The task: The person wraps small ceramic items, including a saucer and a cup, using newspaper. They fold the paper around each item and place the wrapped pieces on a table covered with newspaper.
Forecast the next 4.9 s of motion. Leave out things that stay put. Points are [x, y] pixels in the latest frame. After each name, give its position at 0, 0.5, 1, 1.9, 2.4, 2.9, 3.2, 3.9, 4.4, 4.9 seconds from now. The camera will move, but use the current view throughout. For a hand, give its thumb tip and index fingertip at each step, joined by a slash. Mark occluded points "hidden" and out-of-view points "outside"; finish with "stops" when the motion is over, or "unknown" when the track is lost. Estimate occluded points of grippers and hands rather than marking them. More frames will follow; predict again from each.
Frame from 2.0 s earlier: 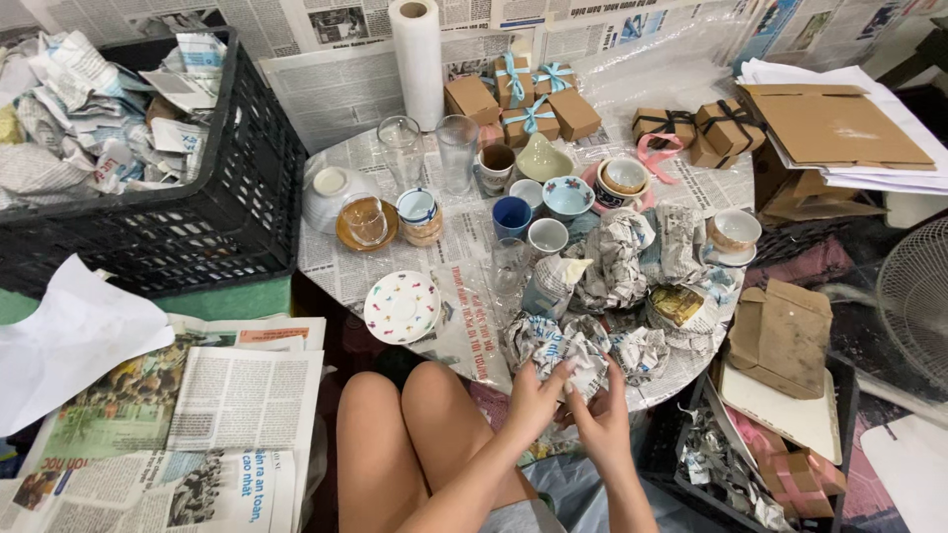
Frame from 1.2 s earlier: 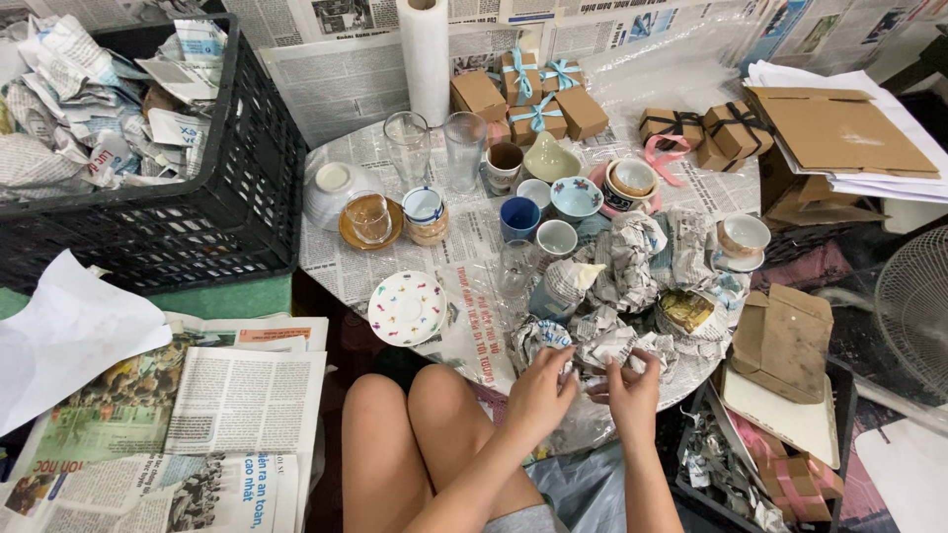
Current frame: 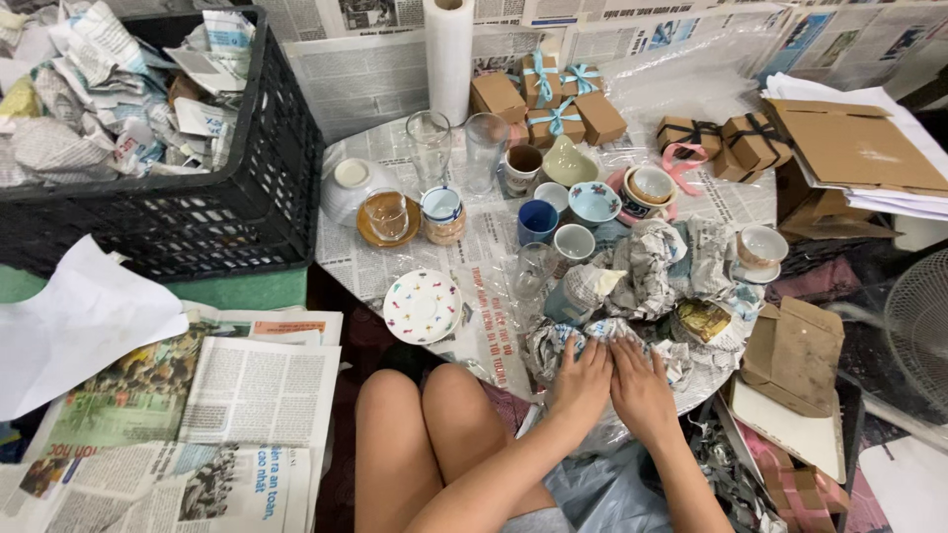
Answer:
newspaper piece with green photo: [201, 117] [201, 117] [201, 117] [193, 114] [345, 315] [445, 386] [459, 406] [487, 436] [463, 412] [442, 402]
left hand: [601, 382]/[605, 351] [555, 378]/[554, 350] [382, 336]/[379, 315] [185, 137]/[184, 130] [302, 328]/[285, 310] [436, 398]/[435, 374] [419, 411]/[440, 397] [472, 475]/[446, 417] [384, 420]/[389, 402] [373, 421]/[374, 408]
right hand: [613, 371]/[614, 341] [614, 365]/[615, 350] [480, 312]/[473, 278] [250, 170]/[249, 138] [377, 320]/[367, 304] [470, 409]/[480, 406] [496, 428]/[493, 419] [521, 420]/[540, 420] [542, 411]/[535, 405] [548, 425]/[543, 413]

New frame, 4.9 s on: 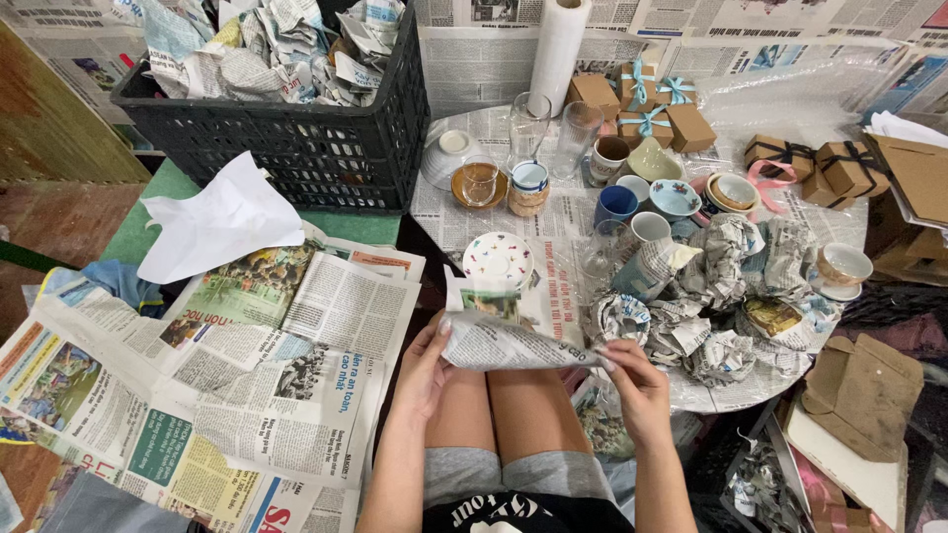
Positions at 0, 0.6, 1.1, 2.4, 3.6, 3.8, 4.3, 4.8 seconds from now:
newspaper piece with green photo: [512, 329] [498, 344] [498, 344] [499, 342] [498, 343] [498, 347] [498, 344] [493, 339]
clear drinking glass: [604, 250] [604, 250] [604, 250] [608, 243] [582, 254] [584, 249] [580, 312] [522, 344]
left hand: [452, 332]/[452, 326] [438, 310]/[435, 310] [496, 355]/[489, 324] [538, 393]/[516, 335] [537, 393]/[516, 335] [536, 394]/[515, 336] [538, 392]/[515, 336] [530, 393]/[506, 336]
right hand: [606, 366]/[603, 354] [567, 435]/[560, 427] [546, 426]/[542, 418] [581, 255]/[603, 250] [561, 263]/[598, 235] [572, 261]/[604, 225] [597, 309]/[573, 281] [539, 326]/[522, 317]

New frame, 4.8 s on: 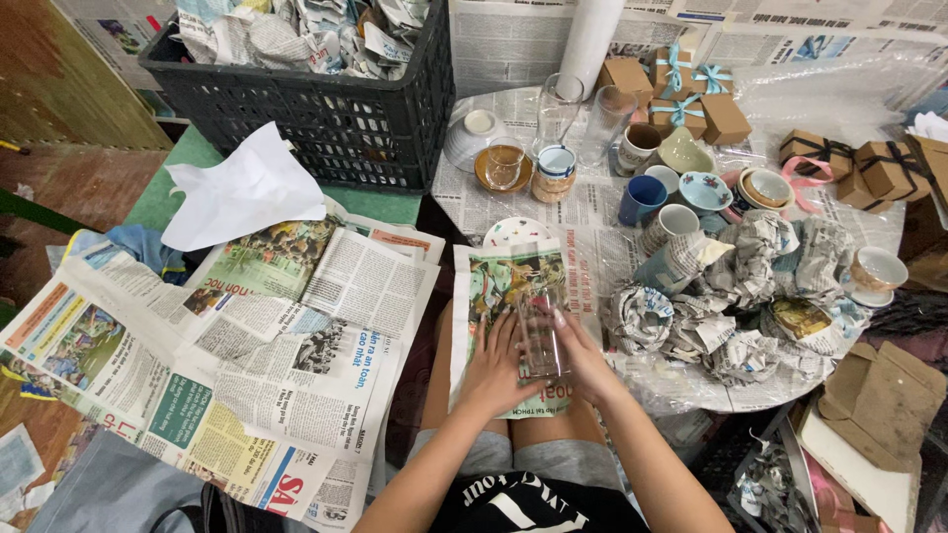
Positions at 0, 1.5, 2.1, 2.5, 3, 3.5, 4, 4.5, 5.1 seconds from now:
clear drinking glass: [541, 336] [527, 366] [522, 367] hidden hidden hidden hidden hidden hidden
left hand: [544, 386]/[524, 327] [506, 416]/[513, 362] [501, 393]/[505, 352] [498, 377]/[505, 348] [491, 349]/[500, 330] [472, 408]/[457, 337] [442, 380]/[439, 364] [436, 357]/[433, 343] [508, 392]/[495, 340]
right hand: [560, 318]/[541, 309] [526, 391]/[531, 350] [551, 395]/[560, 384] [549, 366]/[558, 348] [510, 378]/[509, 329] [518, 381]/[511, 332] [505, 376]/[509, 329] [515, 356]/[511, 337] [522, 370]/[515, 336]

